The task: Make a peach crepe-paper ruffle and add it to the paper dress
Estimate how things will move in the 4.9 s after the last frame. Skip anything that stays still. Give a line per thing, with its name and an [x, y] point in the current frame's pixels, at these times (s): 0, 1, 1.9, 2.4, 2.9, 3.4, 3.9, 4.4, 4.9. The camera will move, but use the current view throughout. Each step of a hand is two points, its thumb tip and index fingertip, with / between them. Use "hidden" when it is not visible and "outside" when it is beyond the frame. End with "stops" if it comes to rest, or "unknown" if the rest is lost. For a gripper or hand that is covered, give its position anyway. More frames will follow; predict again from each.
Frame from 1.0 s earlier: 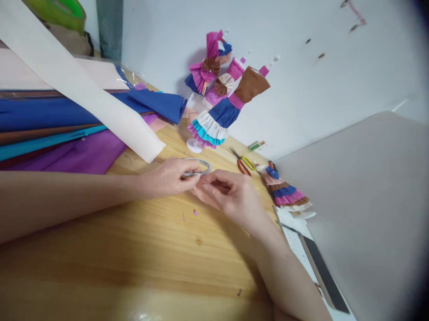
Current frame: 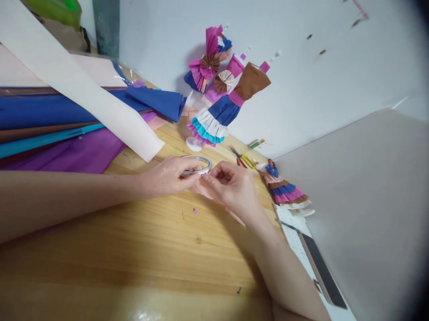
white double-sided tape roll: [196, 166] [196, 166] [196, 167] [204, 152] [205, 151] [199, 164] [197, 165] [194, 159] [197, 160]
peach crepe-paper strip: [209, 192] [210, 191] [214, 196] [221, 178] [221, 181] [220, 187] [208, 189] [207, 183] [209, 180]
left hand: [200, 175]/[199, 183] [203, 173]/[197, 179] [201, 178]/[197, 185] [204, 156]/[191, 167] [203, 178]/[191, 189] [199, 153]/[193, 163] [198, 176]/[187, 185] [198, 172]/[187, 181] [198, 167]/[184, 176]
right hand: [204, 175]/[210, 183] [202, 178]/[207, 184] [199, 179]/[202, 176] [210, 162]/[215, 166] [215, 162]/[218, 164] [207, 172]/[209, 172] [202, 177]/[199, 164] [199, 171]/[207, 152] [211, 170]/[214, 175]

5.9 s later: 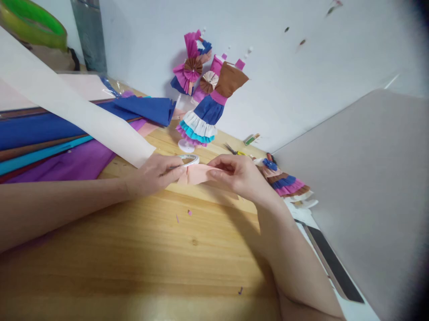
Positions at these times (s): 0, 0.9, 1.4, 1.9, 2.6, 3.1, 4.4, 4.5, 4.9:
peach crepe-paper strip: [201, 176] [208, 181] [199, 183] [200, 185] [201, 186] [201, 186] [199, 180] stops
left hand: [185, 167]/[175, 178] [184, 171]/[175, 182] [186, 174]/[176, 184] [185, 174]/[176, 184] [186, 173]/[173, 182] [188, 176]/[175, 184] stops
right hand: [209, 173]/[208, 175] [212, 174]/[214, 179] [206, 174]/[208, 180] [199, 179]/[207, 185] [193, 175]/[198, 182] [190, 177]/[202, 183] [199, 177]/[210, 184] [196, 179]/[209, 187] [198, 178]/[205, 183]

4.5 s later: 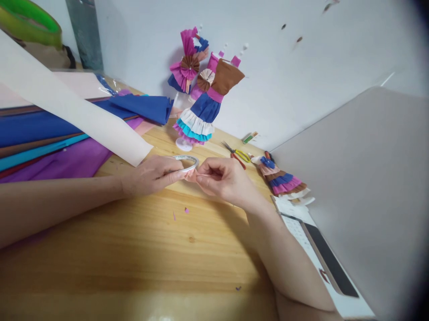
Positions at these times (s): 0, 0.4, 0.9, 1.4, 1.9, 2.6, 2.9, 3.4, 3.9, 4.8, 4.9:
white double-sided tape roll: [183, 164] [183, 163] [184, 164] [184, 165] [188, 150] [192, 149] [190, 159] [183, 173] [183, 172] [180, 166] [179, 165]
peach crepe-paper strip: [194, 178] [193, 177] [193, 177] [193, 177] [200, 176] [207, 178] [208, 185] [190, 191] [195, 192] [191, 185] [189, 183]
left hand: [186, 171]/[174, 181] [186, 171]/[176, 182] [185, 172]/[173, 182] [185, 173]/[172, 184] [175, 147]/[174, 135] [188, 179]/[178, 187] [172, 144]/[170, 157] [186, 182]/[182, 192] [189, 182]/[187, 195] [187, 174]/[184, 189] [187, 173]/[185, 189]
right hand: [193, 177]/[205, 184] [194, 176]/[201, 181] [197, 175]/[202, 179] [197, 175]/[202, 169] [194, 168]/[200, 169] [199, 165]/[205, 166] [199, 172]/[203, 174] [195, 180]/[191, 183] [197, 183]/[188, 181] [194, 181]/[197, 184] [194, 178]/[196, 183]

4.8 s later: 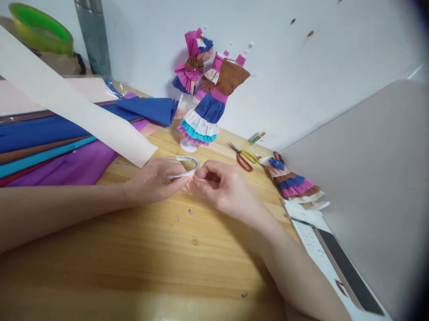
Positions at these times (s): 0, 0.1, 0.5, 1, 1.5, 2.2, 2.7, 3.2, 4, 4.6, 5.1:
peach crepe-paper strip: [194, 186] [193, 185] [199, 179] [199, 180] [196, 180] [192, 182] [192, 184] [191, 185] [191, 184] [191, 184] [195, 182]
right hand: [197, 182]/[200, 186] [197, 180]/[200, 184] [209, 178]/[215, 181] [219, 178]/[213, 179] [208, 175]/[211, 177] [198, 181]/[196, 183] [189, 178]/[194, 181] [187, 179]/[192, 183] [191, 173]/[199, 181] [192, 174]/[202, 180] [203, 179]/[208, 182]

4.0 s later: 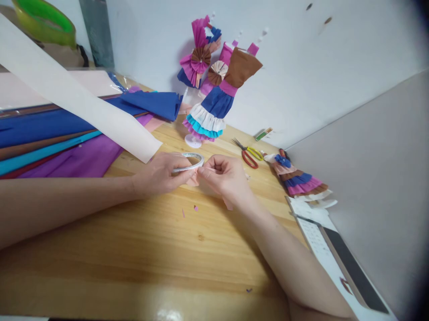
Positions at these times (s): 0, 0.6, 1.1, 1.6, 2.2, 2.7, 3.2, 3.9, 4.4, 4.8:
peach crepe-paper strip: [197, 180] [198, 180] [202, 178] [197, 181] [197, 181] [196, 181] [195, 181] [194, 182] [192, 187] [193, 186]
left hand: [195, 170]/[194, 182] [196, 172]/[198, 182] [196, 174]/[198, 184] [197, 173]/[198, 183] [196, 174]/[198, 183] [196, 174]/[196, 182] [197, 174]/[196, 183] [197, 175]/[195, 186] [195, 182]/[184, 194] [194, 182]/[189, 189]
right hand: [198, 169]/[206, 177] [198, 170]/[209, 175] [210, 175]/[215, 178] [203, 175]/[212, 180] [205, 175]/[213, 179] [203, 176]/[208, 179] [201, 174]/[208, 176] [200, 175]/[210, 173] [198, 181]/[198, 169] [199, 181]/[203, 183]

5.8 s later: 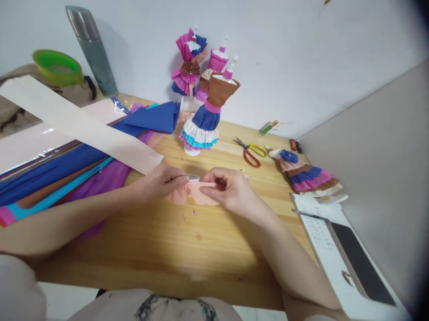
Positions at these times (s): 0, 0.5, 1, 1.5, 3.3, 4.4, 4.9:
peach crepe-paper strip: [194, 193] [192, 193] [192, 194] [193, 192] [185, 192] [183, 191] [187, 189]
left hand: [190, 179]/[176, 192] [191, 180]/[182, 192] [191, 183]/[185, 192] [193, 180]/[192, 180] unknown
right hand: [201, 189]/[203, 189] [195, 186]/[196, 192] [195, 183]/[204, 191] [195, 184]/[196, 189] [195, 183]/[191, 187] [201, 183]/[201, 185] [209, 182]/[205, 185]

